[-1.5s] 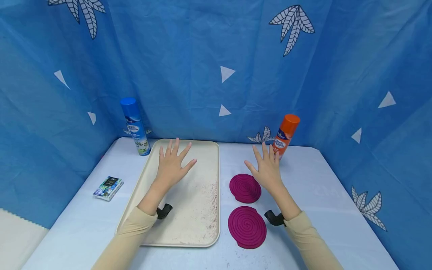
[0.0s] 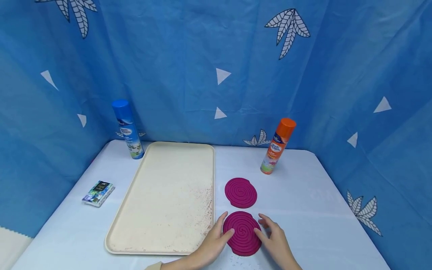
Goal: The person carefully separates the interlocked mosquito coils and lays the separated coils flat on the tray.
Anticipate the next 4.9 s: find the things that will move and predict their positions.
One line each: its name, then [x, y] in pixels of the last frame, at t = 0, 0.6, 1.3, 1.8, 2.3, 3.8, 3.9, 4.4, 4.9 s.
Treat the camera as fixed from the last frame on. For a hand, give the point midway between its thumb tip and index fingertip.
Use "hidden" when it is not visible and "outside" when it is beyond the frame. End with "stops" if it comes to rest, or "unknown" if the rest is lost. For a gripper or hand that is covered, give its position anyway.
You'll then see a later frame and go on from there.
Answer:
magenta mosquito coil: [242, 232] [241, 224] [224, 158] [216, 154] [217, 155] [216, 149] [215, 149] [218, 154] [213, 145]
magenta mosquito coil: [242, 232] [241, 224] [224, 158] [216, 154] [217, 155] [222, 149] [221, 149] [223, 153] [227, 152]
left hand: [230, 222] [225, 216] [207, 152] [198, 146] [199, 147] [217, 156] [217, 157] [217, 158] [203, 150]
right hand: [256, 224] [253, 213] [237, 153] [234, 148] [237, 149] [223, 149] [224, 150] [226, 149] [229, 151]

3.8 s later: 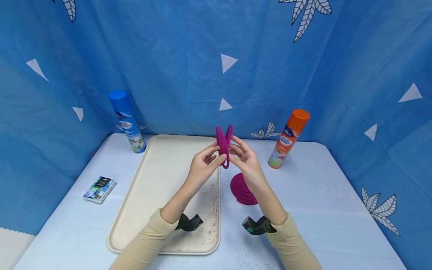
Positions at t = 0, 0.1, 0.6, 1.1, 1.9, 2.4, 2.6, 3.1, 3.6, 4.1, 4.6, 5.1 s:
magenta mosquito coil: [221, 145] [220, 145] [224, 150] [218, 140] [211, 136] [211, 149] [209, 151] [205, 146] [201, 144] [198, 138] [172, 141] [169, 152]
magenta mosquito coil: [227, 145] [227, 145] [229, 149] [234, 149] [235, 145] [238, 155] [236, 155] [235, 151] [238, 153] [234, 154] [232, 155] [227, 159]
left hand: [223, 153] [223, 153] [222, 155] [208, 145] [195, 137] [197, 142] [197, 140] [193, 136] [192, 135] [183, 132] [161, 138] [158, 148]
right hand: [229, 145] [230, 146] [233, 144] [236, 147] [250, 140] [249, 141] [247, 143] [249, 141] [247, 143] [245, 144] [244, 145] [238, 148]

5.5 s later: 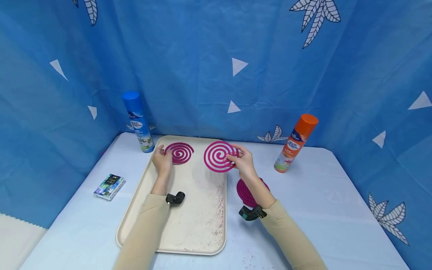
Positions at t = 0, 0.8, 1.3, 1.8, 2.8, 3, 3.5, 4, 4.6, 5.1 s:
magenta mosquito coil: [221, 156] [209, 152] stops
magenta mosquito coil: [250, 194] [250, 194] [250, 194] [250, 194] [252, 190] [249, 181] [236, 155] [232, 157] [230, 155] [229, 160]
magenta mosquito coil: [250, 194] [250, 194] [250, 194] [250, 194] [252, 190] [249, 181] [236, 155] [232, 157] [233, 155] [234, 159]
left hand: [164, 148] [161, 146] [171, 146] [219, 161] [241, 182] [234, 174] [223, 154] [227, 162] stops
right hand: [229, 149] [216, 148] [221, 148] [248, 163] [263, 185] [260, 177] [245, 153] [240, 155] [238, 152] [235, 158]

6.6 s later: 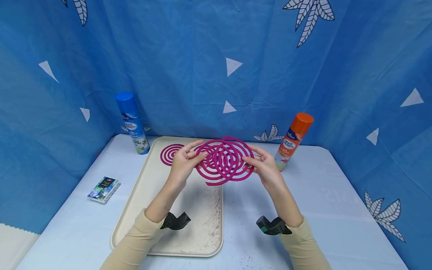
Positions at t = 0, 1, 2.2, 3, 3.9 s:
magenta mosquito coil: [216, 162] [210, 172] [208, 157] [176, 176] [164, 189]
magenta mosquito coil: [235, 159] [239, 168] [245, 155] [234, 159] [205, 186]
left hand: [203, 147] [205, 153] [194, 145] [166, 164] [148, 168]
right hand: [245, 151] [246, 154] [258, 145] [246, 150] [213, 175]

